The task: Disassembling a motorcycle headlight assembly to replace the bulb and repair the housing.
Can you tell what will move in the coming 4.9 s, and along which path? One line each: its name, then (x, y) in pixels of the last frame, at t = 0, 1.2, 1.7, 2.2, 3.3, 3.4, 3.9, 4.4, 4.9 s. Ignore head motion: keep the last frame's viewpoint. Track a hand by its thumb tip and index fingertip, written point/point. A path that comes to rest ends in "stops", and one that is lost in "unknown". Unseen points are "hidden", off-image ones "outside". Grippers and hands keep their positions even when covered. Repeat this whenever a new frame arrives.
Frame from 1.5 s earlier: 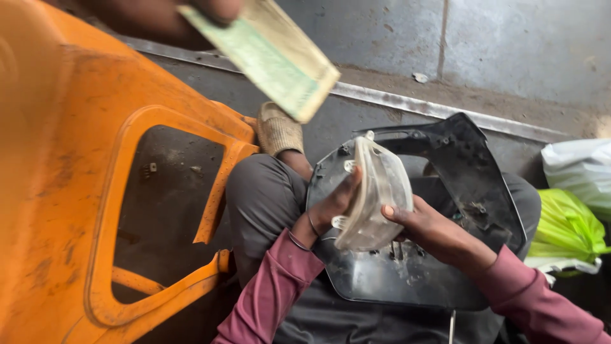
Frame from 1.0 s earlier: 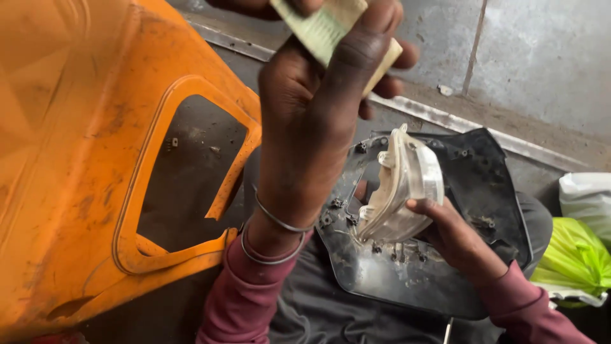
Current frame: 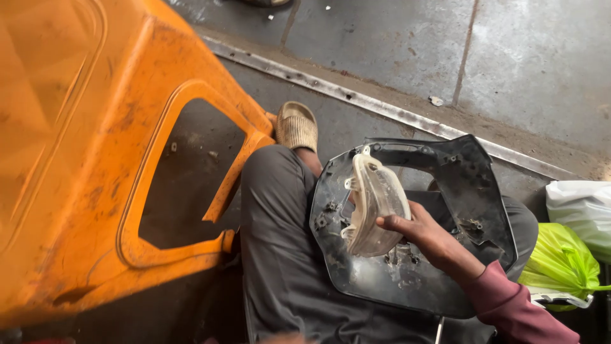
clear plastic lamp unit: (376, 204) (385, 198) (368, 195) stops
left hand: (323, 343)/(333, 336) (371, 174)/(384, 172) (351, 167)/(369, 169) (348, 167)/(366, 168) (348, 168)/(360, 166) (348, 168)/(360, 166) (347, 170)/(360, 167) (347, 169)/(361, 166) (352, 167)/(364, 166)
right hand: (382, 220)/(370, 208) (444, 190)/(431, 194) (458, 228)/(454, 228) (454, 260)/(447, 256) (409, 255)/(412, 253) (407, 253)/(410, 251) (400, 248)/(399, 241) (403, 251)/(404, 248) (409, 253)/(409, 249)

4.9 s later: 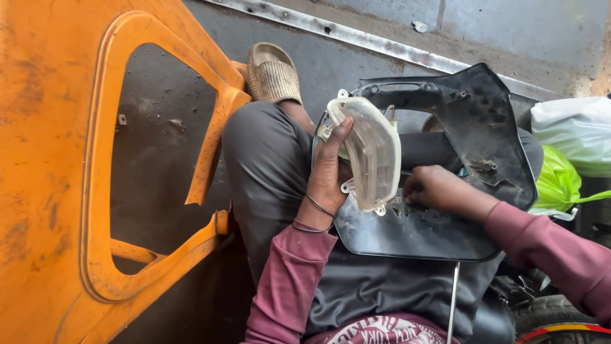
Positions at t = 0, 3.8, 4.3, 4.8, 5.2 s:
clear plastic lamp unit: (370, 153) (366, 64) (369, 76) (377, 80) (385, 84)
black and blue headlight cowl: (430, 164) (385, 114) (374, 86) (376, 97) (378, 106)
left hand: (346, 122)/(359, 115) (351, 31)/(355, 40) (354, 47)/(349, 51) unknown
right hand: (409, 198)/(408, 193) (440, 95)/(435, 91) (429, 92)/(424, 91) unknown

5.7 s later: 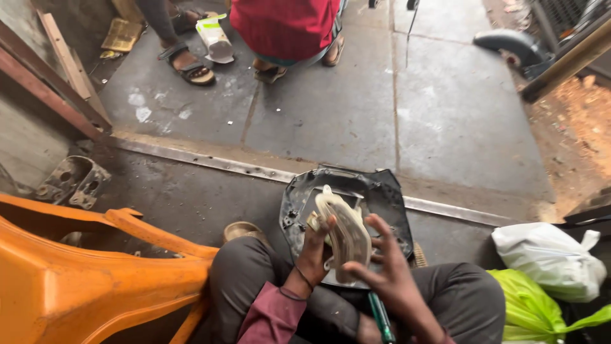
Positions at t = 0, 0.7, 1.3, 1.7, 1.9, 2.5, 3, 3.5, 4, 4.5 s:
folded green banknote: (313, 222) (335, 252) (332, 247) (327, 245) (324, 241) (359, 258) (347, 261) (350, 262) (370, 276) outside
clear plastic lamp unit: (345, 234) (352, 289) (347, 282) (344, 284) (345, 277) (390, 291) outside outside outside outside
left hand: (329, 217)/(340, 207) (359, 280)/(358, 250) (358, 279)/(356, 246) (356, 275)/(356, 244) (355, 263)/(350, 241) (366, 274)/(374, 247) (350, 240)/(360, 249) (360, 253)/(360, 253) (373, 264)/(373, 258) (426, 338)/(421, 326)
right hand: (351, 262)/(371, 214) (380, 250)/(374, 242) (375, 261)/(368, 244) (366, 229)/(363, 217) (371, 260)/(375, 237) (414, 338)/(407, 290) outside outside outside outside

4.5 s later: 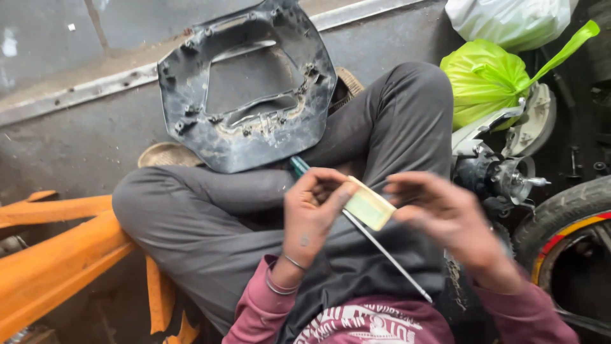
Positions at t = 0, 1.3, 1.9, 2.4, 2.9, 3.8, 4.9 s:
folded green banknote: (368, 204) (438, 304) (447, 263) (454, 226) (449, 256) hidden hidden
left hand: (350, 187)/(344, 178) (430, 290)/(431, 285) (441, 293)/(441, 287) (434, 305)/(432, 301) (432, 287)/(429, 282) (440, 273)/(437, 273) (405, 174)/(402, 176)
right hand: (410, 209)/(402, 181) (430, 300)/(432, 288) (444, 306)/(445, 287) (442, 225)/(445, 217) (441, 260)/(448, 248) (431, 223)/(434, 201) unknown

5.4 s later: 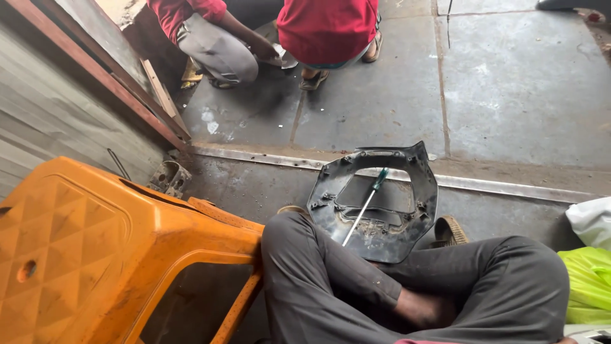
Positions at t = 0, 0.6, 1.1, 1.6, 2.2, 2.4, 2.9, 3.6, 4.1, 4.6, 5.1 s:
black and blue headlight cowl: (374, 203) (374, 203) (380, 198) (388, 198) (379, 223) (369, 275) (398, 250) (380, 236) (393, 251) (391, 249) (396, 252)
green-handled screwdriver: (366, 205) (366, 205) (366, 205) (376, 197) (432, 181) (431, 209) (429, 297) outside (418, 335) stops

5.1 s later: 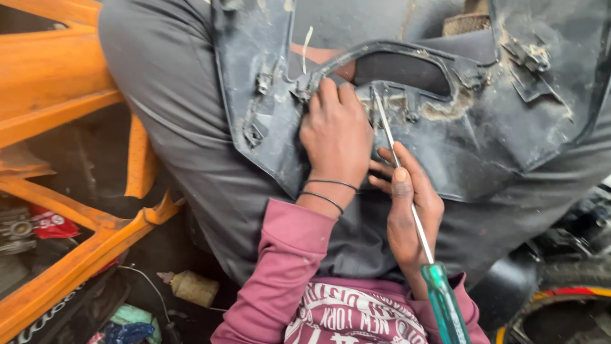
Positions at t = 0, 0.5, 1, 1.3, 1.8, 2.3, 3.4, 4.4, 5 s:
black and blue headlight cowl: (401, 76) (412, 73) (412, 73) (404, 66) outside outside outside outside outside
green-handled screwdriver: (418, 227) (417, 233) (437, 255) (452, 267) (503, 260) (455, 181) (449, 191) (516, 292) hidden
left hand: (351, 98)/(345, 96) (378, 113)/(372, 112) (392, 224)/(406, 189) (338, 212)/(349, 181) outside outside outside outside outside
right hand: (401, 170)/(398, 144) (396, 172)/(392, 146) (411, 182)/(423, 156) (450, 206)/(443, 166) (503, 263)/(503, 208) (458, 203)/(459, 165) (455, 196)/(449, 159) (559, 318)/(543, 298) (439, 306)/(453, 296)

